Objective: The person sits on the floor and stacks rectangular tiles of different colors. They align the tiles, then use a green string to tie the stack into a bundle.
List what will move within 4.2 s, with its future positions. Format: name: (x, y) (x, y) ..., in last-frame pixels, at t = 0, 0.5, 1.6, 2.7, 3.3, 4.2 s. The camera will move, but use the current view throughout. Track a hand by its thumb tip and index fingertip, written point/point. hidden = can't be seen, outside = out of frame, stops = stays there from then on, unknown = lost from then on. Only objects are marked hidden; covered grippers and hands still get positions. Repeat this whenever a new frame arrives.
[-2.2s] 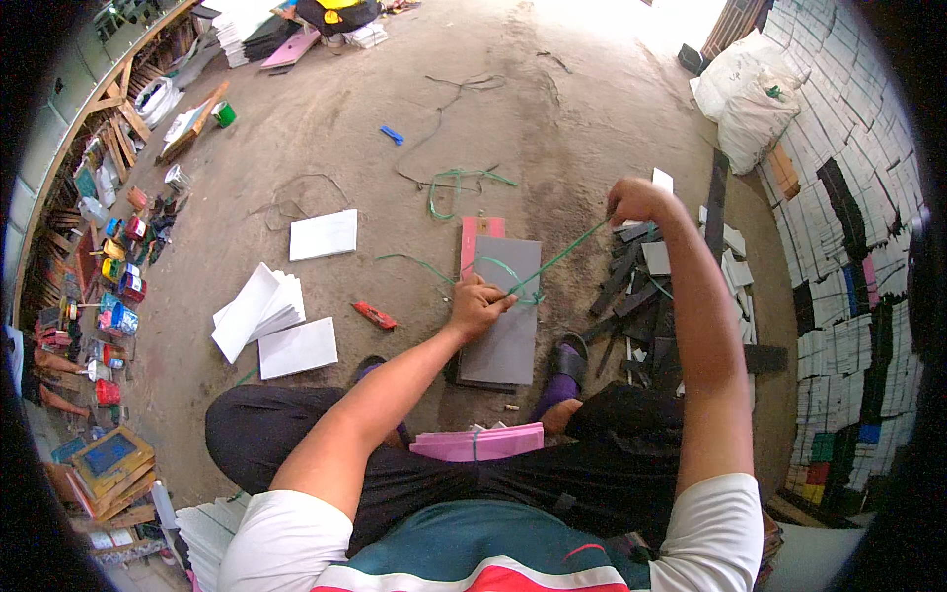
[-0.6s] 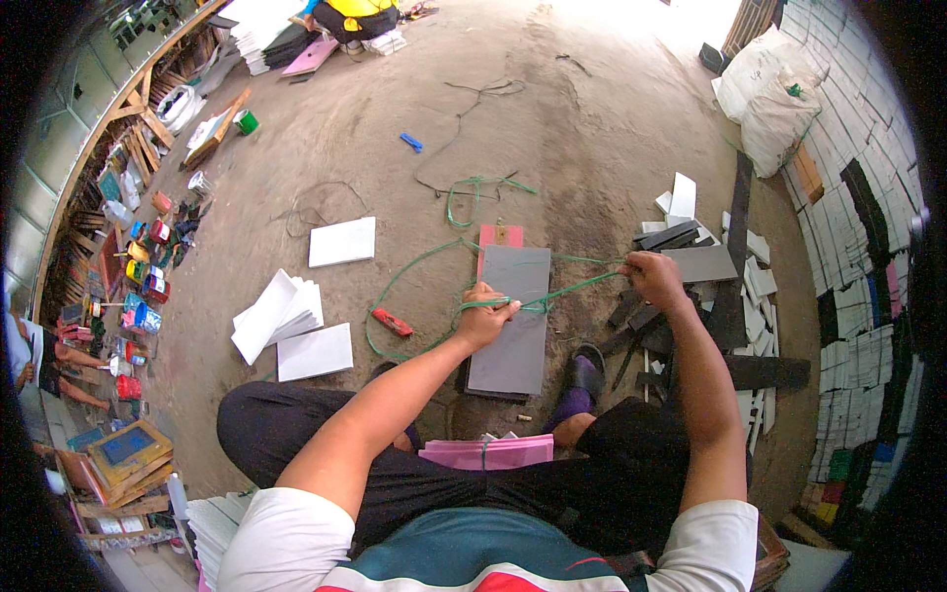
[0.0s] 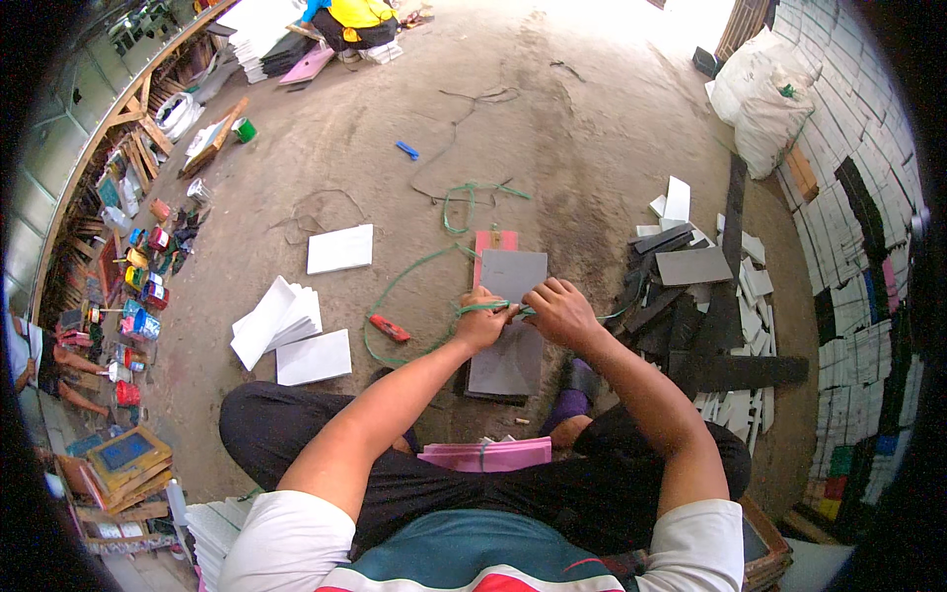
green tying string: (518, 308) (518, 308) (513, 297) (551, 249) (488, 262) (590, 359)
left hand: (516, 308)/(504, 314) (512, 305)/(500, 312) (501, 303)/(491, 297) (365, 250)/(367, 255) (336, 254)/(350, 260) (538, 334)/(490, 278)
right hand: (535, 315)/(529, 299) (532, 315)/(537, 310) (546, 305)/(553, 295) (778, 204)/(777, 206) (782, 269)/(807, 278) (545, 348)/(543, 340)

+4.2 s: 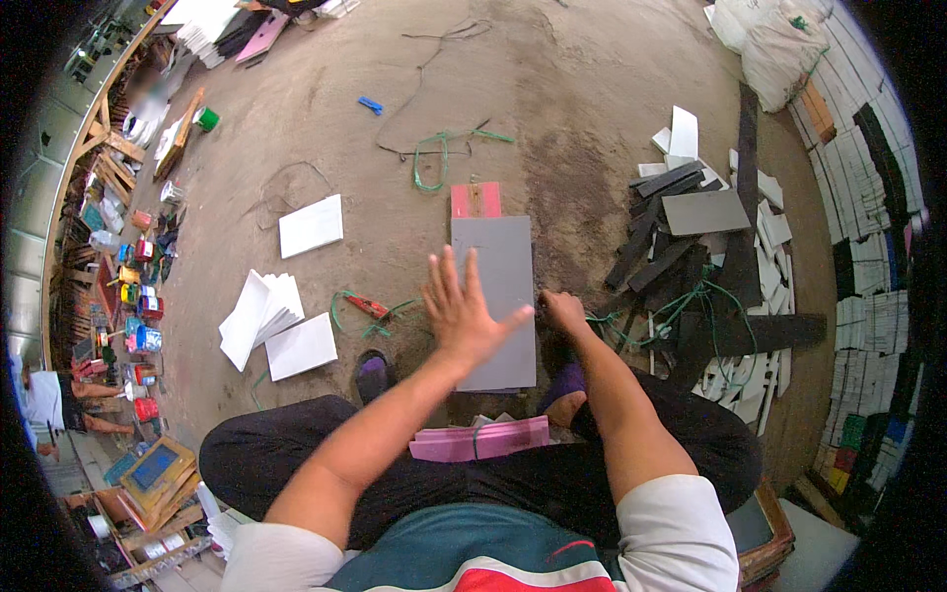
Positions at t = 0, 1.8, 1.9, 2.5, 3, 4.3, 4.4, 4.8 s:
green tying string: (596, 318) (565, 301) (565, 298) (565, 306) (397, 310) (531, 293) stops
left hand: (527, 311)/(467, 250) (533, 336)/(500, 268) (533, 335)/(500, 267) (468, 277)/(449, 250) (439, 317)/(440, 311) (520, 313)/(518, 302) stops
right hand: (547, 307)/(545, 297) (627, 300)/(633, 298) (629, 299)/(635, 298) (603, 305)/(613, 284) (564, 317)/(560, 303) (542, 300)/(542, 296) (542, 299)/(542, 293) (532, 300)/(533, 302)

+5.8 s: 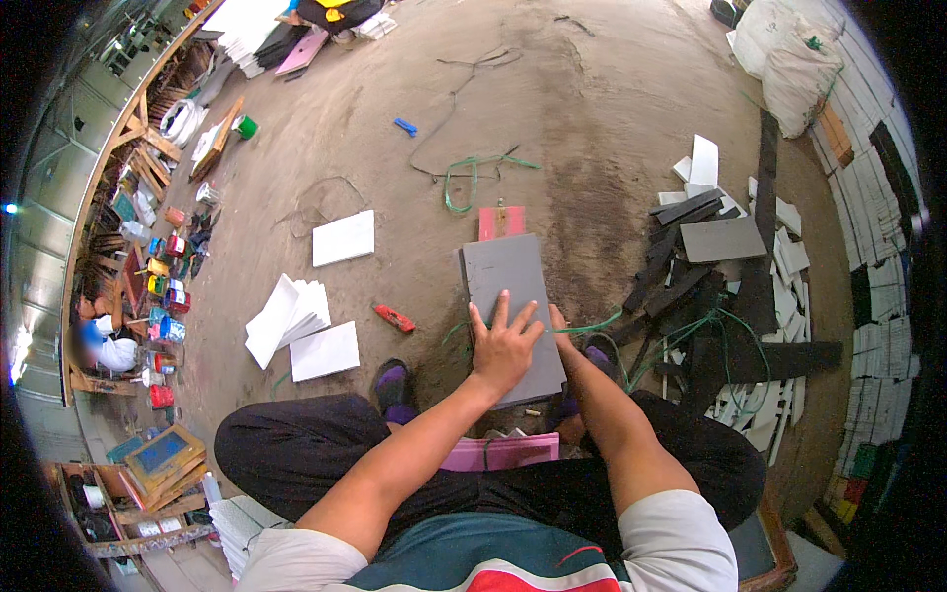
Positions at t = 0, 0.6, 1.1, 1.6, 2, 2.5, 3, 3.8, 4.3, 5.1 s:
green tying string: (571, 330) (558, 330) (560, 332) (556, 323) (562, 308) (596, 285) (410, 327) stops
stack of grey tiles: (511, 318) (491, 319) (495, 319) (507, 319) (511, 318) (522, 318) (524, 316) (532, 322) (536, 324) (526, 318)
left hand: (528, 337)/(533, 327) (512, 335)/(517, 326) (515, 338)/(519, 328) (532, 334)/(527, 326) (528, 326)/(526, 312) (480, 291)/(481, 287) (448, 285)/(454, 289) (491, 274)/(521, 287) (488, 288)/(507, 296) (475, 290)/(501, 295)
right hand: (535, 311)/(540, 314) (543, 308)/(544, 312) (557, 298)/(556, 298) (612, 271)/(610, 270) (643, 253)/(638, 253) (652, 268)/(655, 265) (573, 266)/(554, 272) (554, 278)/(534, 287) (554, 279)/(536, 289) (554, 285)/(537, 296)

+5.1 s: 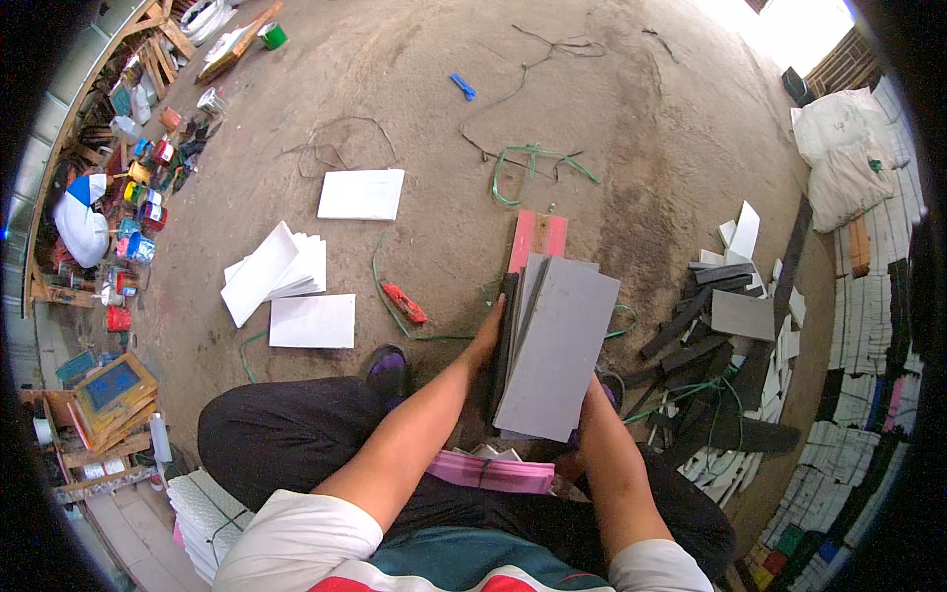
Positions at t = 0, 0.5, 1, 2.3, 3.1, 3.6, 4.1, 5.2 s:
green tying string: (441, 337) (441, 337) (441, 337) (441, 337) (591, 342) (591, 332) (588, 336) (584, 379)
left hand: (501, 295)/(521, 304) (515, 258)/(515, 239) (527, 253)/(535, 243) (484, 308)/(501, 311) (471, 336)/(471, 316) (471, 341)/(469, 331) (457, 331)/(455, 331) (491, 335)/(483, 322)
right hand: (584, 313)/(558, 315) (634, 283)/(609, 269) (602, 265)/(591, 249) (594, 314)/(573, 310) (543, 338)/(546, 331) (547, 347)/(547, 346) (586, 355)/(591, 353) (585, 352)/(584, 342)

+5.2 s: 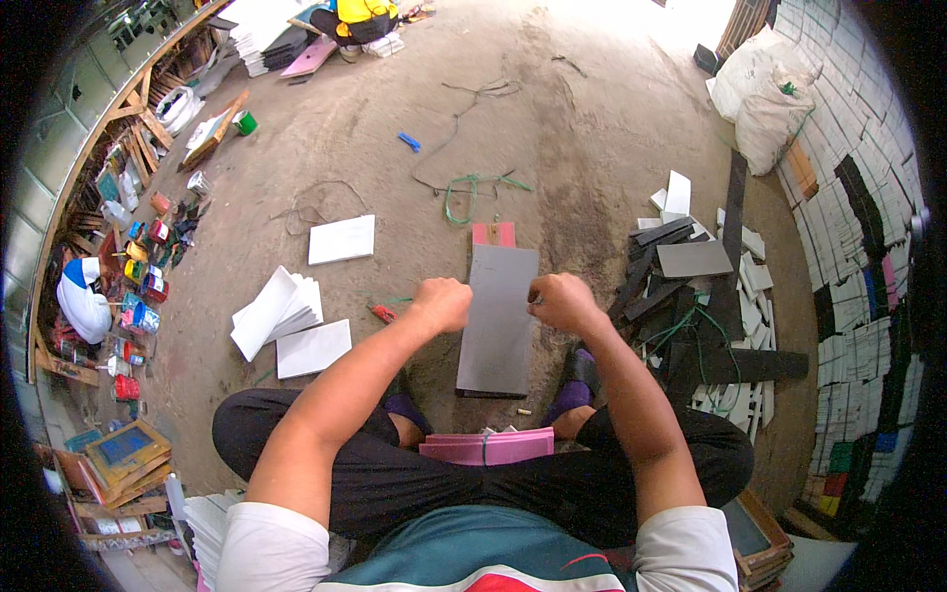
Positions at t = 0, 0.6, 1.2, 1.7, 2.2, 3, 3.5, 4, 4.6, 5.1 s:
green tying string: (531, 303) (510, 298) (498, 302) (511, 296) (490, 308) (548, 298) (482, 300) (501, 297) (495, 301) (506, 300)
left hand: (461, 312)/(453, 306) (498, 297)/(490, 292) (484, 298)/(484, 286) (507, 300)/(505, 299) (502, 311)/(503, 306) (515, 308)/(509, 318) (505, 309)/(504, 311) (497, 290)/(499, 299) (501, 295)/(501, 299) (507, 296)/(507, 300)
right hand: (542, 306)/(539, 300) (497, 309)/(501, 297) (505, 295)/(508, 301) (512, 302)/(519, 279) (490, 299)/(491, 282) (609, 159)/(610, 157) (404, 249)/(384, 221) (511, 301)/(522, 296) (519, 301)/(523, 295) (530, 303)/(533, 295)

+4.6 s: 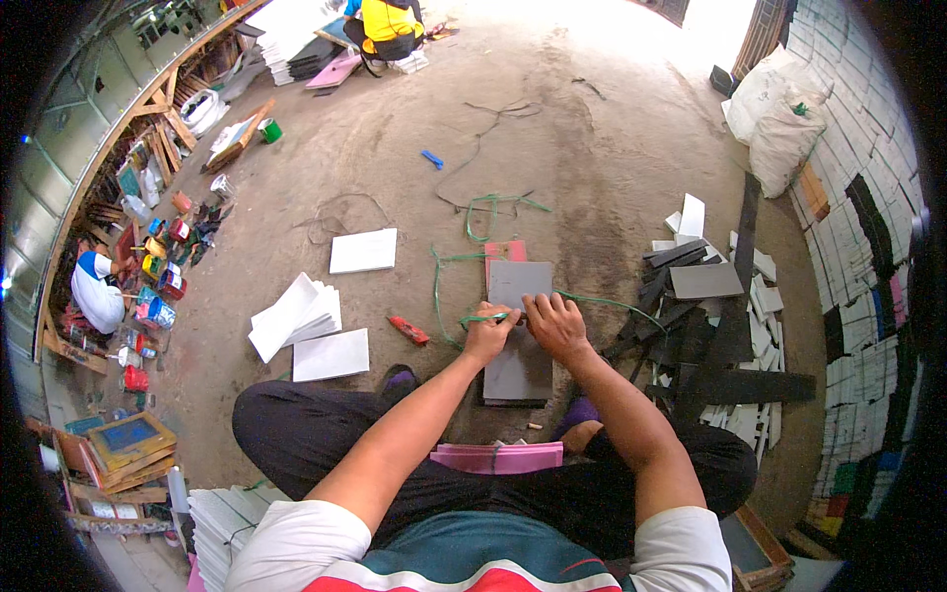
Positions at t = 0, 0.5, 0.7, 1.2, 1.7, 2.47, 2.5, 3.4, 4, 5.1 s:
green tying string: (511, 317) (520, 316) (528, 314) (530, 318) (522, 326) (515, 330) (515, 328) (507, 325) (507, 325) (528, 305)
left hand: (517, 312)/(516, 315) (522, 312)/(522, 316) (522, 312)/(523, 315) (494, 295)/(512, 314) (476, 300)/(485, 324) (470, 302)/(476, 324) (471, 301)/(476, 323) (472, 297)/(483, 312) (493, 308)/(471, 279) (542, 258)/(537, 255)
right hand: (534, 317)/(538, 311) (544, 320)/(548, 312) (543, 305)/(548, 309) (572, 278)/(567, 290) (568, 288)/(567, 301) (551, 336)/(547, 325) (551, 337)/(547, 326) (543, 342)/(524, 326) (514, 344)/(526, 333) (488, 372)/(529, 336)

